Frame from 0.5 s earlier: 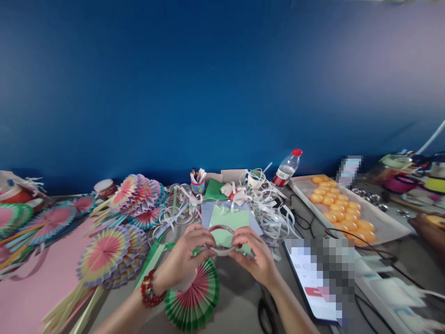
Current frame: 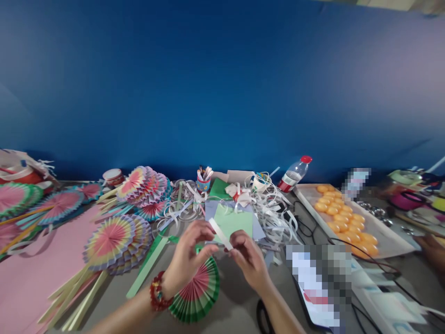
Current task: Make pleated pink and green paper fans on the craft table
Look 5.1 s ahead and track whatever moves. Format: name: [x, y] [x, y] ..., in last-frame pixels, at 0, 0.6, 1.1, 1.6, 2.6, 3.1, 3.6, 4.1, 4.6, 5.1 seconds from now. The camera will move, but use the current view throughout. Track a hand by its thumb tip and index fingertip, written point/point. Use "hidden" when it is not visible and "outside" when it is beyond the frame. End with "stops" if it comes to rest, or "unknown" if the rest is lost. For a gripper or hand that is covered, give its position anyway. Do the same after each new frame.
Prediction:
roll of double-sided tape: [220, 235] [210, 236] [212, 235] [211, 236] [204, 217] [201, 225] stops
pink and green pleated paper fan: [194, 288] [194, 288] [194, 288] [194, 288] [194, 288] [195, 283] [191, 285] [196, 266] [198, 267] [191, 261]
short strip of white tape: hidden hidden hidden hidden [231, 223] [225, 218] [206, 229] [228, 216] [229, 216] [213, 231]
left hand: [217, 243]/[215, 238] [220, 253]/[222, 258] [221, 255]/[221, 258] [209, 245]/[213, 249] [207, 230]/[211, 231] [199, 272]/[195, 275] [194, 270]/[193, 273] [198, 253]/[199, 249] [202, 258]/[202, 244] [192, 247]/[195, 238]
right hand: [233, 248]/[233, 249] [229, 251]/[225, 247] [229, 250]/[229, 253] [234, 246]/[236, 241] [242, 238]/[242, 238] [229, 247]/[227, 224] [217, 271]/[207, 238] [225, 263]/[227, 232] [228, 265]/[229, 234] [216, 281]/[213, 246]

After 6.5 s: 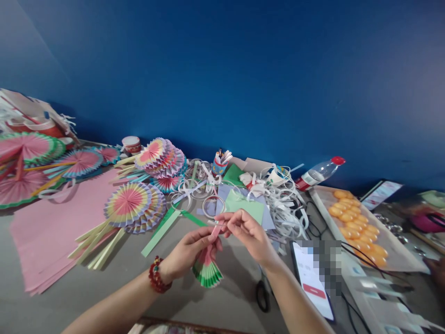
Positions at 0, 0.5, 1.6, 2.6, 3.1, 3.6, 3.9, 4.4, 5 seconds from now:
pink and green pleated paper fan: [210, 247] [209, 251] [210, 254] [211, 254] [210, 254] [210, 256] [213, 253] [217, 251] [216, 249]
short strip of white tape: [218, 228] [220, 237] [220, 242] [219, 242] [218, 239] [219, 240] [221, 238] [225, 239] hidden
left hand: [216, 235]/[223, 237] [215, 236]/[227, 244] [218, 247]/[231, 247] [220, 247]/[230, 254] [218, 243]/[228, 254] [219, 247]/[228, 252] [219, 242]/[224, 250] [221, 249]/[224, 258] [219, 245]/[220, 253]
right hand: [232, 223]/[232, 228] [228, 234]/[233, 238] [222, 235]/[226, 237] [226, 233]/[227, 235] [226, 231]/[222, 221] [224, 232]/[225, 216] [225, 225]/[226, 218] [235, 230]/[232, 225] [227, 250]/[220, 246]

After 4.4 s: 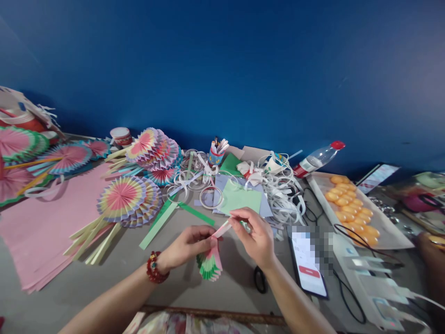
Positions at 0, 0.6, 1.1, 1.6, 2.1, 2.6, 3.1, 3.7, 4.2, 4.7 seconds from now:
left hand: [218, 240]/[221, 248] [216, 235]/[218, 243] [217, 240]/[218, 250] [221, 244]/[221, 250] [222, 247]/[224, 248] stops
right hand: [232, 220]/[229, 215] [225, 240]/[217, 237] [219, 236]/[216, 234] [222, 236]/[217, 236] stops

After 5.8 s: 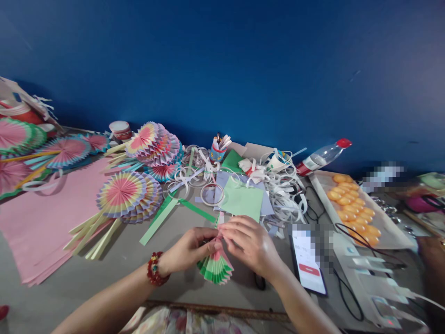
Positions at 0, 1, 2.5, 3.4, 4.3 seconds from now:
right hand: [227, 235]/[218, 235] [224, 239]/[219, 238] [228, 240]/[222, 242] stops

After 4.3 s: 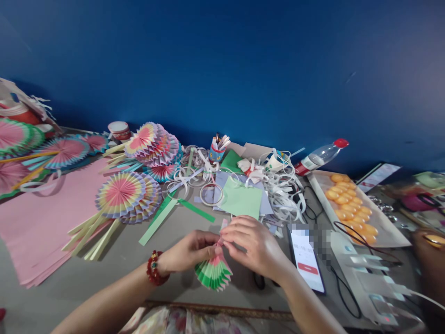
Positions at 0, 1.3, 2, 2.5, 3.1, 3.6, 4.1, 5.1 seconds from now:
pink and green pleated paper fan: [217, 250] [218, 252] [218, 248] [218, 248] [218, 247] [219, 245] [220, 244] [218, 237]
left hand: [223, 250]/[228, 257] [223, 248]/[224, 257] [223, 243]/[220, 253] [223, 246]/[218, 255] [223, 245]/[220, 252] [221, 243]/[220, 248] [219, 241]/[220, 250] [215, 233]/[220, 233]
right hand: [227, 240]/[222, 244] [226, 235]/[220, 239] [222, 237]/[218, 233] [223, 237]/[221, 241] [226, 235]/[224, 239] [226, 235]/[224, 238] [226, 233]/[224, 237] [259, 221]/[261, 227]

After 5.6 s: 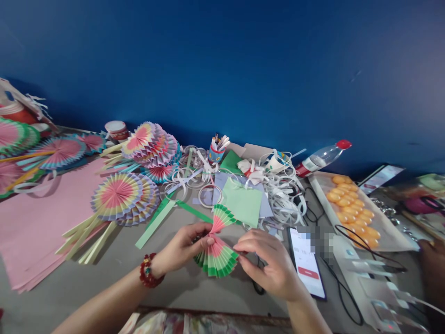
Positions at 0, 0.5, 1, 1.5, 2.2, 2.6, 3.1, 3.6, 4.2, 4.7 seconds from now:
pink and green pleated paper fan: [217, 241] [216, 245] [218, 247] [219, 248] [222, 252] [222, 255] [221, 255] [220, 268] [218, 275] [221, 279]
left hand: [214, 238]/[219, 234] [212, 236]/[220, 238] [213, 238]/[223, 243] [213, 240]/[223, 244] [216, 244]/[222, 252] [215, 249]/[212, 262] [215, 249]/[226, 240] [215, 257]/[230, 258] [226, 254]/[226, 263] [222, 262]/[223, 265]
right hand: [241, 253]/[234, 250] [246, 247]/[238, 249] [249, 243]/[245, 248] [249, 239]/[247, 241] [248, 232]/[246, 236] [245, 229]/[246, 236] [246, 233]/[246, 238] [244, 238]/[244, 244] [241, 244]/[241, 251] [238, 265]/[232, 231]

